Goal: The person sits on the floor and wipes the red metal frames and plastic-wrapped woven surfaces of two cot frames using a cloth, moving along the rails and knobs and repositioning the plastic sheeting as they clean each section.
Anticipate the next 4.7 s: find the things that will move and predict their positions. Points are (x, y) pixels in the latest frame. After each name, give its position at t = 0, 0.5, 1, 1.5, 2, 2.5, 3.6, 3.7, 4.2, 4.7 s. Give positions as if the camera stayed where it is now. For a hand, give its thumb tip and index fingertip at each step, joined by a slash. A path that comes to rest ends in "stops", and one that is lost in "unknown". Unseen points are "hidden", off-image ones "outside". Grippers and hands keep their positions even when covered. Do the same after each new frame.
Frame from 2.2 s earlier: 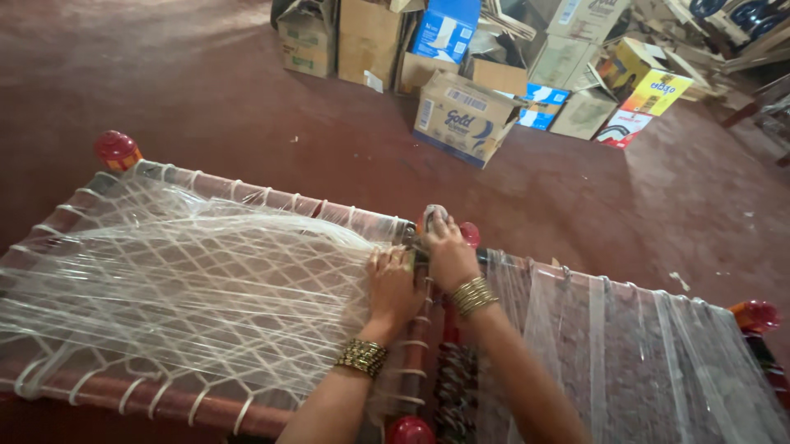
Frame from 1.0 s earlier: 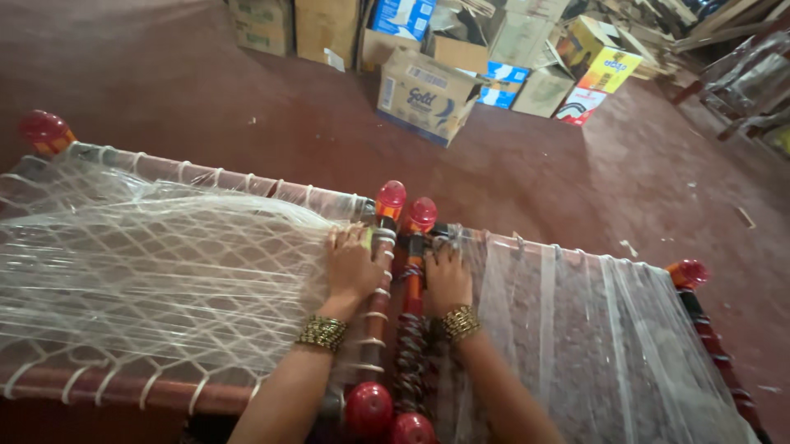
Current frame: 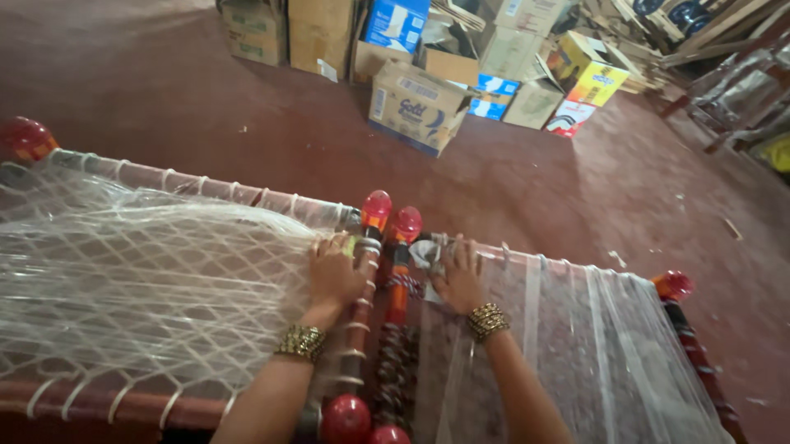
grey wiping cloth: (430, 257) (437, 424) (461, 306) (494, 243) (471, 399) (491, 249) (463, 308) (473, 278) (482, 267) (426, 376)
left hand: (370, 255)/(351, 236) (366, 255)/(352, 231) (368, 263)/(349, 240) (370, 259)/(349, 238) (368, 262)/(351, 238) (367, 266)/(348, 242) (367, 271)/(347, 242) (367, 271)/(347, 242) (369, 261)/(346, 236) (369, 272)/(350, 243)
right hand: (430, 280)/(441, 242) (457, 434)/(424, 384) (433, 357)/(435, 316) (458, 262)/(479, 238) (447, 443)/(453, 413) (471, 267)/(485, 238) (447, 339)/(460, 297) (455, 297)/(471, 259) (462, 294)/(470, 267) (419, 430)/(406, 381)

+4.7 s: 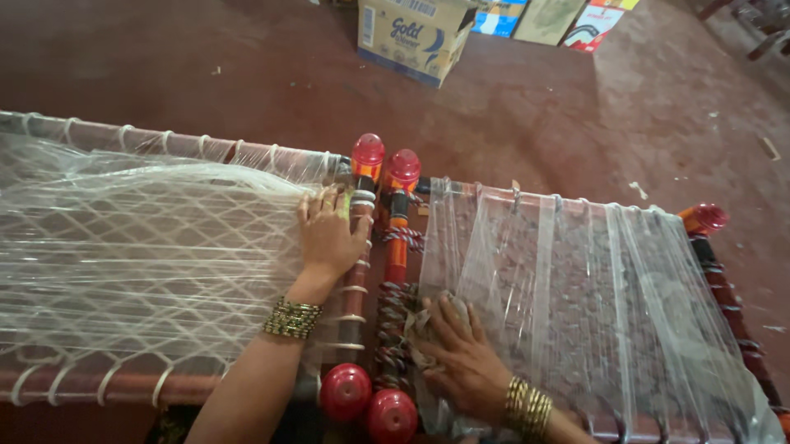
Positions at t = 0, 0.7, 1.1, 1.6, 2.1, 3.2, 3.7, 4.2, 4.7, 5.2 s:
grey wiping cloth: (432, 323) (438, 194) (441, 197) (419, 154) (411, 190) (364, 414) (410, 384) (387, 407) (396, 339) (396, 339)
left hand: (367, 219)/(344, 189) (367, 216)/(340, 187) (375, 213)/(348, 185) (381, 215)/(355, 189) (373, 205)/(349, 180) (371, 213)/(348, 177) (369, 213)/(347, 179) (367, 215)/(348, 184) (367, 222)/(349, 192) (407, 303)/(411, 270)
right hand: (427, 375)/(411, 329) (431, 208)/(437, 173) (445, 207)/(455, 180) (412, 155)/(408, 148) (413, 206)/(428, 176) (346, 383)/(366, 376) (388, 418)/(380, 402) (411, 359)/(405, 330) (389, 282)/(370, 255) (449, 208)/(428, 191)

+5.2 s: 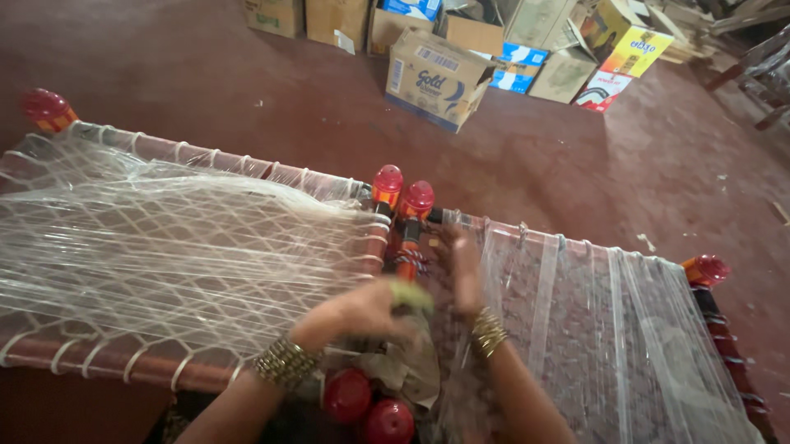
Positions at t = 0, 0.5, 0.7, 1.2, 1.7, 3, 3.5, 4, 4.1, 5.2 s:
grey wiping cloth: (407, 364) (410, 241) (412, 251) (385, 194) (400, 184) (426, 217) (438, 247) (464, 214) (408, 187) (433, 253)
left hand: (414, 329)/(420, 297) (401, 211)/(387, 177) (414, 217)/(383, 168) (382, 180)/(362, 154) (401, 163)/(390, 152) (422, 215)/(432, 199) (441, 267)/(451, 225) (434, 267)/(408, 211) (434, 268)/(412, 215) (394, 206)/(402, 195)
right hand: (460, 243)/(442, 227) (476, 240)/(439, 235) (457, 251)/(431, 247) (452, 253)/(427, 255) (452, 255)/(427, 259) (450, 250)/(423, 255) (462, 254)/(451, 240) (473, 217)/(468, 210) (418, 208)/(421, 198) (455, 258)/(447, 243)

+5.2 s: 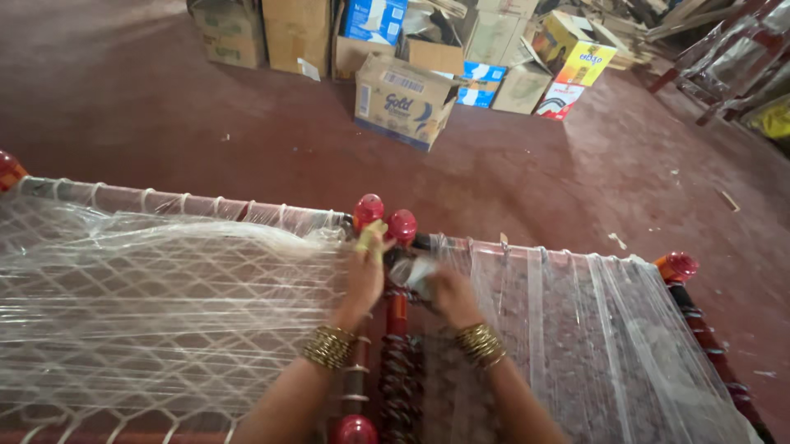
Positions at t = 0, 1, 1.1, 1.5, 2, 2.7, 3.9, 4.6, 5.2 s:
grey wiping cloth: (416, 275) (414, 290) (401, 311) (443, 372) (403, 321) (403, 205) (441, 265) (464, 365) (447, 274)
left hand: (373, 232)/(379, 219) (388, 239)/(389, 236) (386, 238)/(390, 238) (391, 239)/(395, 245) (391, 242)/(394, 248) (389, 243)/(378, 225) (386, 244)/(378, 225) (391, 248)/(380, 226) (394, 251)/(387, 230)
right hand: (438, 276)/(428, 262) (411, 286)/(409, 264) (396, 309)/(393, 291) (445, 356)/(430, 332) (398, 346)/(393, 322) (414, 203)/(409, 199) (423, 309)/(424, 273) (445, 434)/(431, 382) (424, 302)/(428, 271)

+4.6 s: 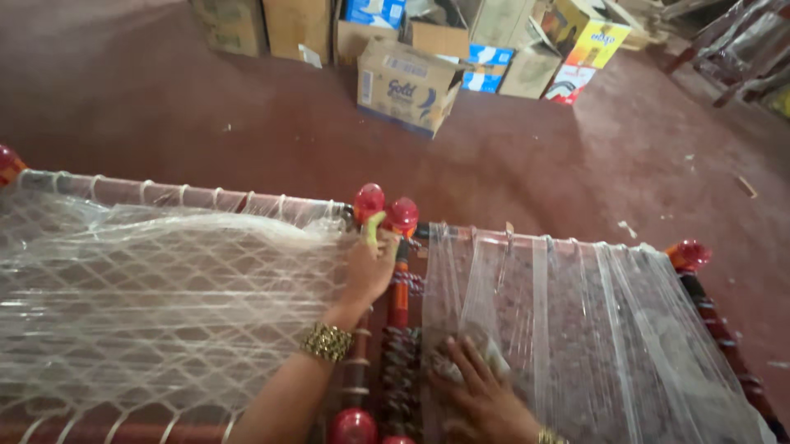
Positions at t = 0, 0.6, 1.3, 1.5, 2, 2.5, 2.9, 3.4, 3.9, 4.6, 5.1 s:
grey wiping cloth: (469, 354) (452, 263) (447, 251) (449, 237) (511, 250) (519, 241) (448, 242) (481, 239) (475, 241) (494, 333) (490, 289)
left hand: (395, 237)/(383, 216) (398, 240)/(391, 219) (402, 247)/(394, 224) (402, 246)/(393, 222) (420, 246)/(417, 225) (411, 251)/(418, 233) (415, 242)/(418, 235) (419, 245)/(422, 235) (417, 245)/(420, 236) (421, 242)/(423, 237) (422, 247)/(425, 241)
right hand: (450, 423)/(436, 371) (429, 291)/(433, 260) (431, 282)/(425, 239) (431, 256)/(437, 221) (536, 246)/(546, 245) (511, 242)/(533, 230) (433, 285)/(436, 259) (484, 252)/(490, 231) (494, 255)/(509, 230) (475, 385)/(477, 354) (454, 340)/(472, 288)

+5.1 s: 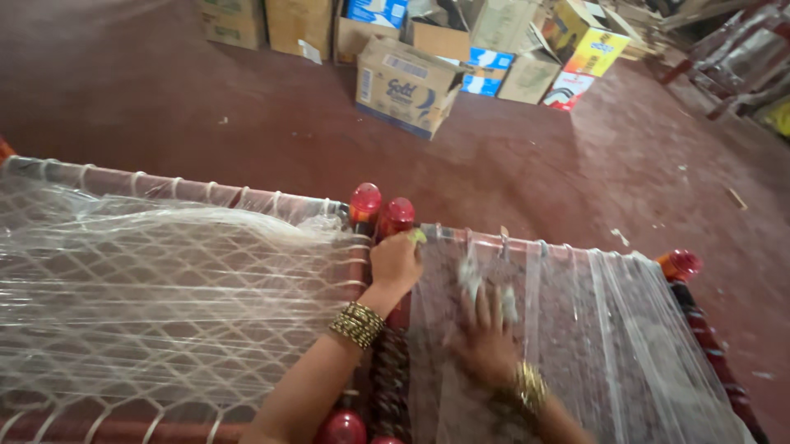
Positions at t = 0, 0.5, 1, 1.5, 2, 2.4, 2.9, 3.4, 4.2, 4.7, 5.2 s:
grey wiping cloth: (484, 291) (472, 240) (426, 335) (403, 260) (399, 353) (386, 431) (371, 402) (363, 188) (416, 223) (404, 212) (422, 231)
left hand: (417, 247)/(420, 241) (417, 242)/(418, 236) (405, 228)/(410, 222) (382, 212)/(402, 212) (396, 222)/(409, 221) (406, 229)/(410, 227) (369, 211)/(390, 209) (338, 212)/(341, 197) (346, 208)/(348, 201) (355, 212)/(355, 204) (353, 211)/(350, 202)
right hand: (446, 341)/(466, 290) (449, 277)/(457, 242) (420, 391)/(414, 347) (382, 303)/(388, 266) (401, 417)/(373, 401) outside/(397, 440) (383, 389)/(374, 382) (369, 205)/(371, 178) (422, 219)/(425, 205) (395, 219)/(408, 193) (411, 237)/(421, 218)

